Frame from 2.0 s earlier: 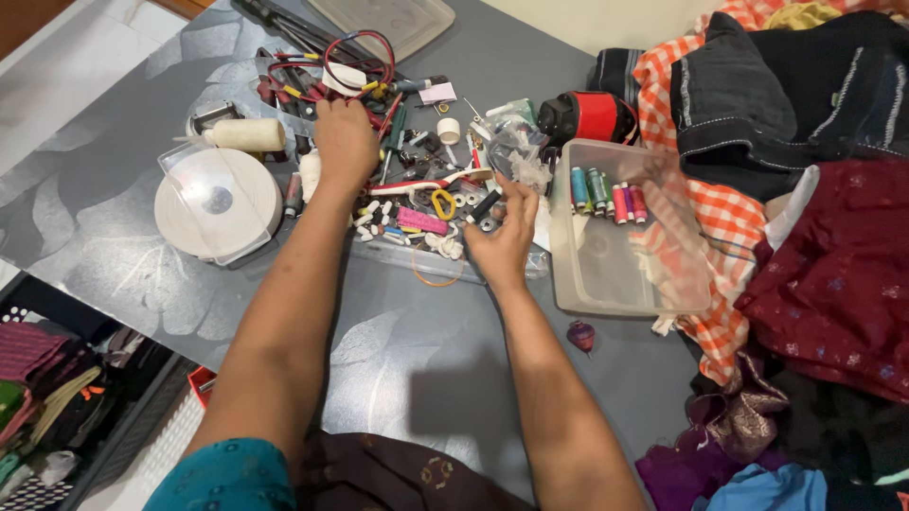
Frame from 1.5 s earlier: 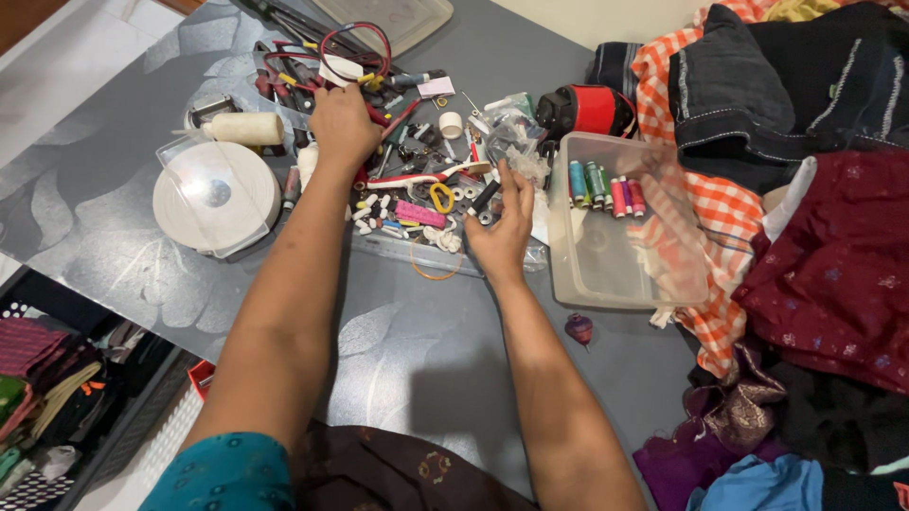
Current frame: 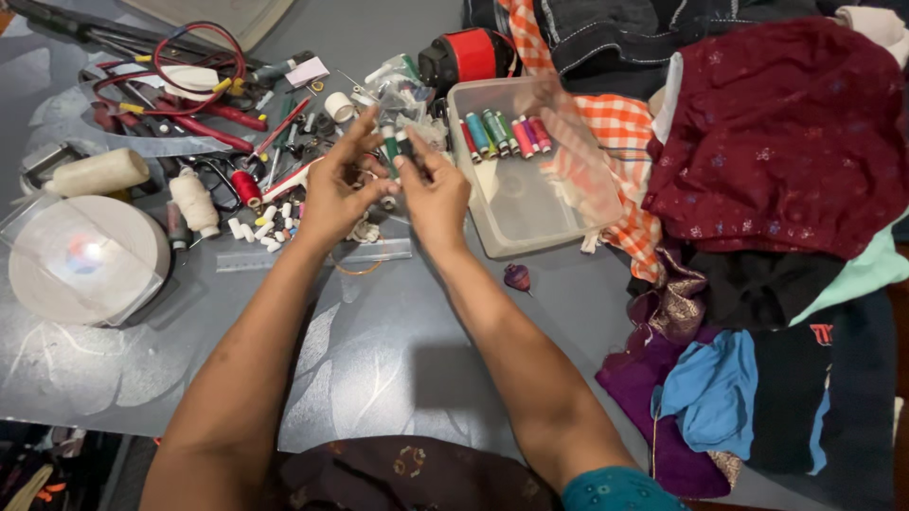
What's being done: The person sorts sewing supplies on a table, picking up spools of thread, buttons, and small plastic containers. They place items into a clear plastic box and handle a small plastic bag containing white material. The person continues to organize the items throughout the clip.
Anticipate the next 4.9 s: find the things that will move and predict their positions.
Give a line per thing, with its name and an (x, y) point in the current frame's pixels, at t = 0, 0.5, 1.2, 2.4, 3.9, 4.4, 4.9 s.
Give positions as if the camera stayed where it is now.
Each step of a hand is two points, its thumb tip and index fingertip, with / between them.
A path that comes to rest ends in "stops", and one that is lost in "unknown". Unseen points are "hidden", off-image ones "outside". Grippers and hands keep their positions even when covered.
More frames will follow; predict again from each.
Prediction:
black thread spool: (405, 148) (518, 110) hidden hidden (527, 126) stops
dark green thread spool: (391, 149) hidden hidden hidden (513, 128) stops
red thread spool: (246, 187) (246, 187) (246, 187) (247, 183) (337, 153) (359, 157) (382, 171)
left hand: (399, 193)/(371, 112) (381, 184)/(369, 137) (377, 179)/(375, 147) (263, 205)/(240, 163) (319, 165)/(318, 86) (364, 182)/(322, 90) (290, 125)/(300, 105)
right hand: (399, 162)/(410, 131) (517, 122)/(518, 102) (536, 124)/(529, 112) (544, 132)/(533, 117) (410, 153)/(391, 146) (364, 163)/(361, 169) (393, 158)/(373, 176)

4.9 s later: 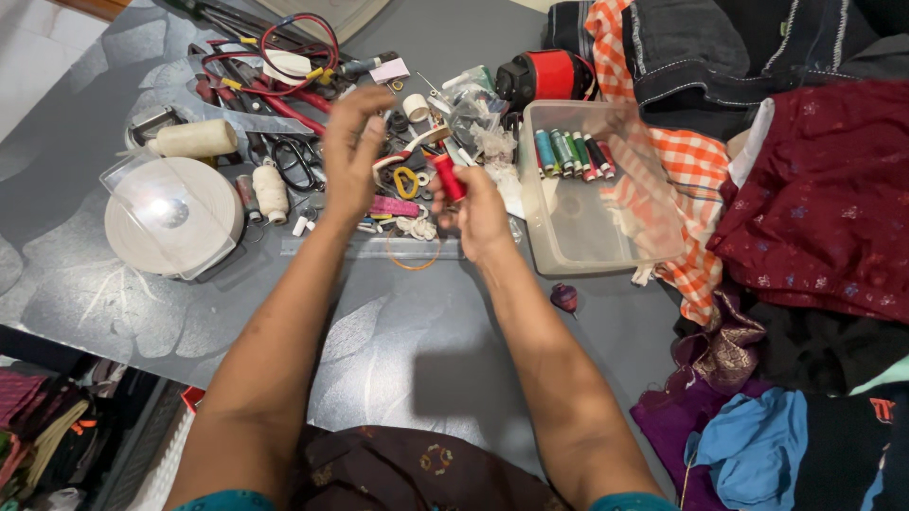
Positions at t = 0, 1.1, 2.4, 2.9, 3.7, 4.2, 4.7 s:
red thread spool: (449, 177) (454, 157) (421, 204) (439, 192) (442, 152) (589, 141) hidden
left hand: (379, 123)/(389, 106) (422, 179)/(417, 196) (427, 168)/(427, 175) (434, 170)/(429, 182) (429, 171)/(429, 179) (420, 158)/(417, 151) (421, 169)/(424, 158)
right hand: (461, 167)/(439, 180) (454, 160)/(476, 154) (434, 189)/(442, 191) (448, 180)/(459, 175) (460, 152)/(463, 154) (601, 153)/(612, 151) (605, 145)/(600, 139)

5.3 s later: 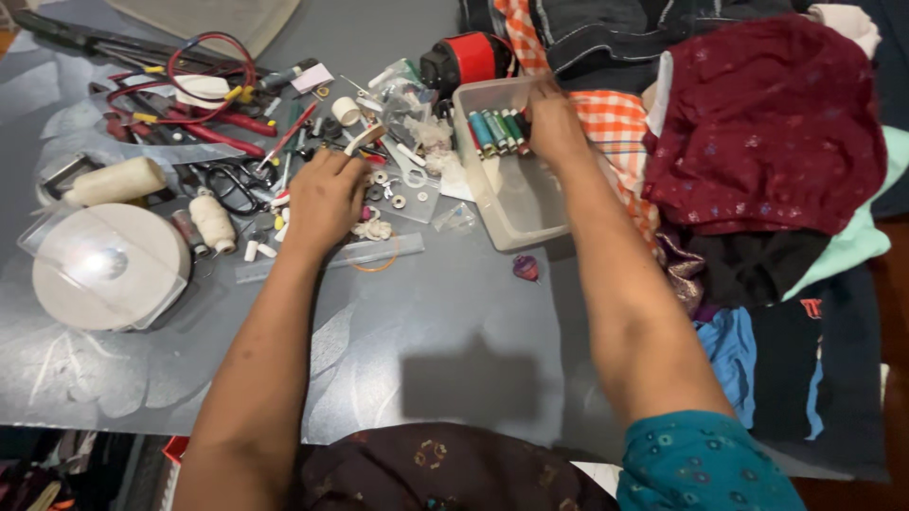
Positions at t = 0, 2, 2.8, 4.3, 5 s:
grey-blue thread spool: (281, 77) (281, 77) hidden (539, 92) (549, 103)
left hand: (367, 179)/(364, 171) (304, 156)/(305, 146) (310, 82)/(310, 72) (416, 158)/(405, 141) (403, 147)/(397, 144)
right hand: (530, 138)/(532, 115) (501, 429)/(552, 440) (410, 177)/(415, 175) (540, 110)/(551, 110) (551, 113)/(551, 110)

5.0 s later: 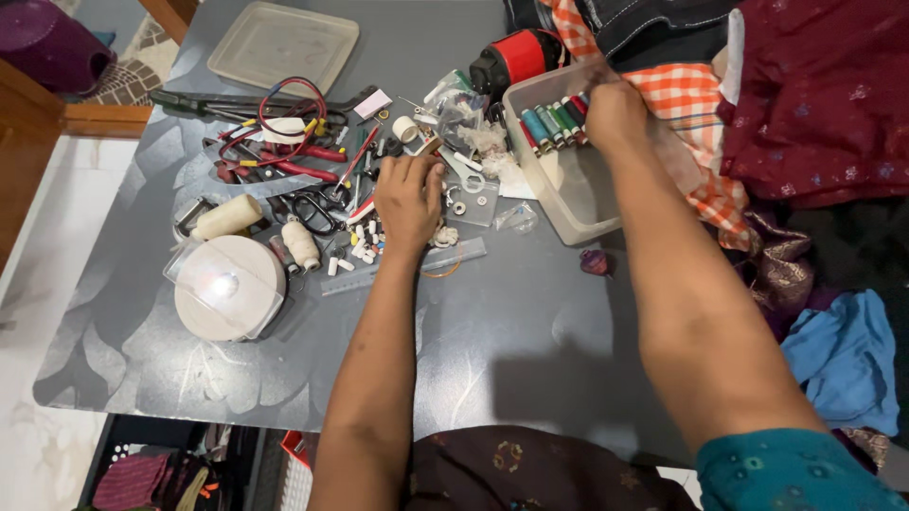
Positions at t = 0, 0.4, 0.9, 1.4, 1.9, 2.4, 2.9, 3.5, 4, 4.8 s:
large clear plastic box: (596, 150) (596, 150) (593, 167) (595, 169) (573, 165) (558, 167) stops
small clear bobbin case: (470, 200) (470, 200) (470, 200) (470, 200) (470, 200) (470, 200) (390, 215) (393, 213) (383, 212) (390, 221)
red and white toothbrush: (367, 189) (367, 189) (367, 189) (367, 189) (367, 189) (326, 207) (328, 176) (328, 187) stops
yellow-handled scissors: (394, 209) (394, 209) (394, 209) (394, 209) (394, 209) (380, 214) (367, 218) hidden hidden (296, 242)
small plastic bag of white material: (483, 139) (483, 139) (483, 139) (471, 151) (445, 138) (420, 139) (408, 143) stops
red and black device: (514, 60) (514, 60) (514, 60) (514, 60) (501, 75) (490, 79) stops
left hand: (441, 166)/(436, 163) (379, 152)/(378, 155) (368, 160)/(367, 161) (515, 209)/(515, 185) (497, 185)/(483, 155) (422, 173)/(431, 158) (384, 211)/(372, 198) (332, 216)/(334, 211) (337, 227)/(331, 209) (376, 202)/(375, 189)
right hand: (601, 106)/(601, 102) (515, 167)/(542, 159) (544, 174)/(540, 164) (527, 176)/(535, 165) (498, 182)/(501, 163) (473, 184)/(466, 153) (429, 230)/(419, 188) (438, 231)/(430, 189) (441, 230)/(426, 187) (435, 236)/(433, 196)

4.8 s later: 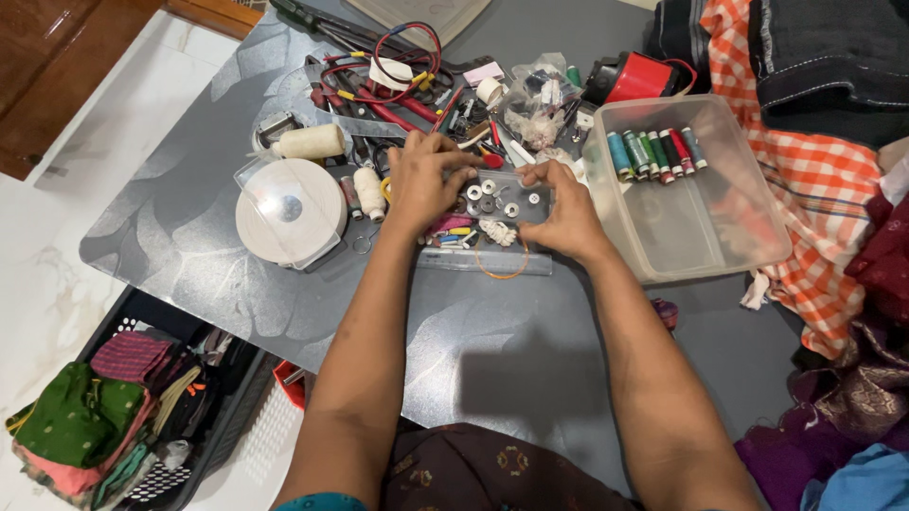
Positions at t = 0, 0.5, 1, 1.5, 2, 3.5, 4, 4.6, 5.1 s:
small clear bobbin case: (501, 199) (502, 196) (488, 178) (488, 193) (494, 186) (491, 214) (492, 199) (490, 196) (530, 144)
red-handled seam ripper: hidden hidden hidden hidden hidden hidden (486, 158) (556, 146) (556, 146)
red and white toothbrush: (463, 145) (463, 145) (463, 145) (463, 145) hidden hidden hidden hidden (439, 168)
left hand: (476, 174)/(479, 162) (466, 175)/(480, 157) (449, 156)/(458, 149) (448, 159)/(443, 149) (521, 188)/(520, 179) (470, 157)/(454, 129) (472, 152)/(472, 143) (464, 141)/(453, 142) (433, 169)/(437, 157)
right hand: (521, 224)/(534, 184) (519, 222)/(539, 184) (517, 207)/(538, 140) (512, 224)/(519, 174) (512, 220)/(521, 172) (512, 233)/(506, 186) (511, 226)/(512, 175) (512, 220)/(516, 169) (541, 180)/(577, 139)

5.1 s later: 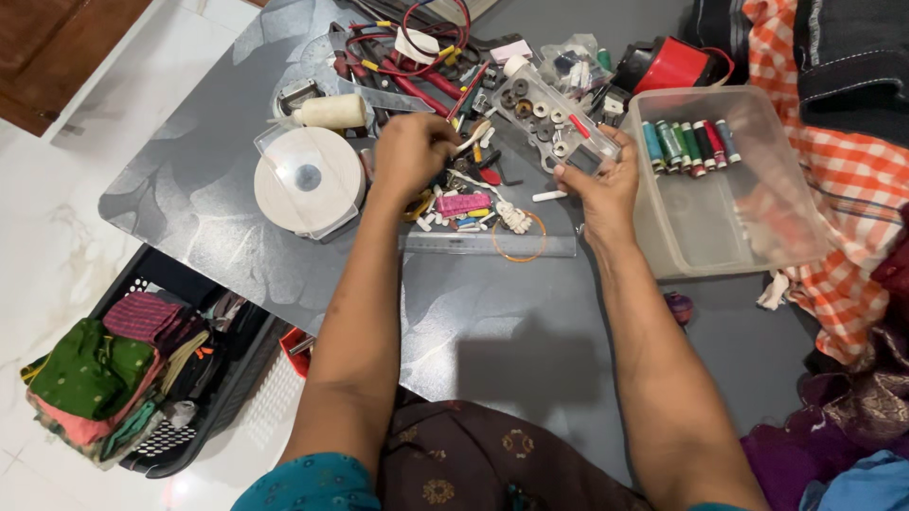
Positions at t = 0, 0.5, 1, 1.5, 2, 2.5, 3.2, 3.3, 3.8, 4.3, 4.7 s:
small flat red piece: (490, 176) (497, 175) (501, 174) (498, 174) (513, 133) (549, 148) (585, 164) stops
red and white toothbrush: (459, 148) hidden hidden hidden hidden (448, 161) (457, 151) (467, 150) (470, 146) (476, 144) (480, 142)
left hand: (452, 149)/(456, 137) (502, 178)/(499, 170) (490, 175)/(489, 164) (491, 181)/(488, 168) (493, 136)/(510, 122) (576, 189)/(593, 163) (450, 142)/(456, 137) (448, 142)/(467, 127) (466, 148)/(450, 136) (480, 150)/(484, 138) (482, 152)/(469, 138)

